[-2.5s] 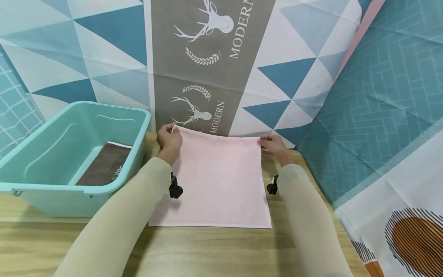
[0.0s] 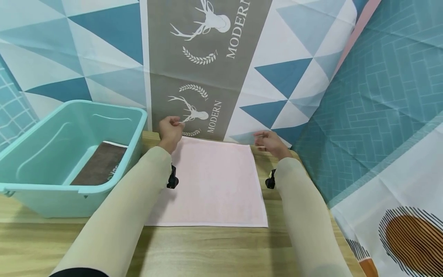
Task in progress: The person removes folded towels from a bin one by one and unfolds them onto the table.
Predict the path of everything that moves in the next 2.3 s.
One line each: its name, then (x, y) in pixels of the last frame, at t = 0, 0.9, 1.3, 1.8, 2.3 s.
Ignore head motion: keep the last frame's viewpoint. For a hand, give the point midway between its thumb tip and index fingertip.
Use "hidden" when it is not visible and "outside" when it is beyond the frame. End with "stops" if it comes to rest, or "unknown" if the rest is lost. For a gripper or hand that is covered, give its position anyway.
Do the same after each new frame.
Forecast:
left hand: (176, 121) (180, 91) (171, 80) (150, 72) (127, 76)
right hand: (252, 137) (243, 122) (235, 119) (212, 116) (184, 117)

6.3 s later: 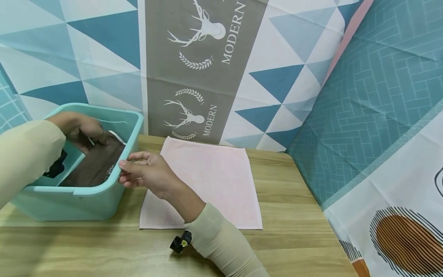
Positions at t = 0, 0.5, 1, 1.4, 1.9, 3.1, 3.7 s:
brown and green striped panda towel: (95, 165) (96, 169) (95, 167) (95, 165) (98, 159) (83, 117) hidden
left hand: (100, 146) (92, 156) (101, 158) (103, 154) (103, 141) (81, 66) unknown

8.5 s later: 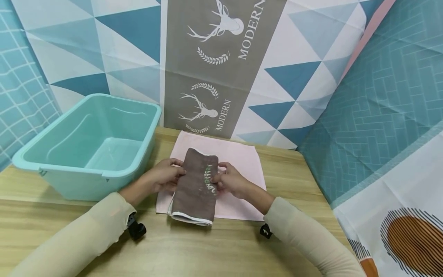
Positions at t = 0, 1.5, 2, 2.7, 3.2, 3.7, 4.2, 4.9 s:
brown and green striped panda towel: (196, 186) (175, 202) (175, 202) (190, 201) (196, 203) stops
left hand: (181, 170) (158, 181) (159, 183) (160, 181) (160, 186) (158, 184) (155, 182) (154, 181)
right hand: (210, 173) (178, 177) (169, 183) (214, 184) (233, 192) (227, 192) (192, 186) (159, 187)

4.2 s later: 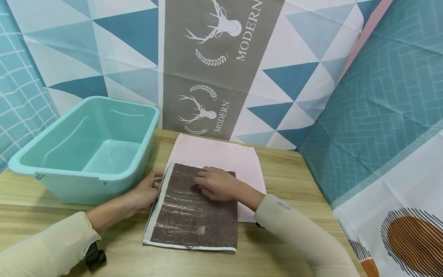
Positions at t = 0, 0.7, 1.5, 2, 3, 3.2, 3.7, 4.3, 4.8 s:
right hand: (191, 188) (158, 189) (168, 193) (182, 191) (216, 194) (220, 195) (216, 205) (232, 207) (235, 202)

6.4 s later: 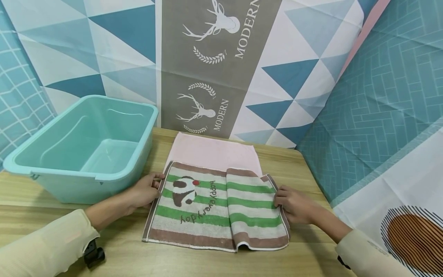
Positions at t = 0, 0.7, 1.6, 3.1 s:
brown and green striped panda towel: (219, 206) (227, 207) (229, 207) hidden
right hand: (275, 209) (294, 209) (291, 201) unknown

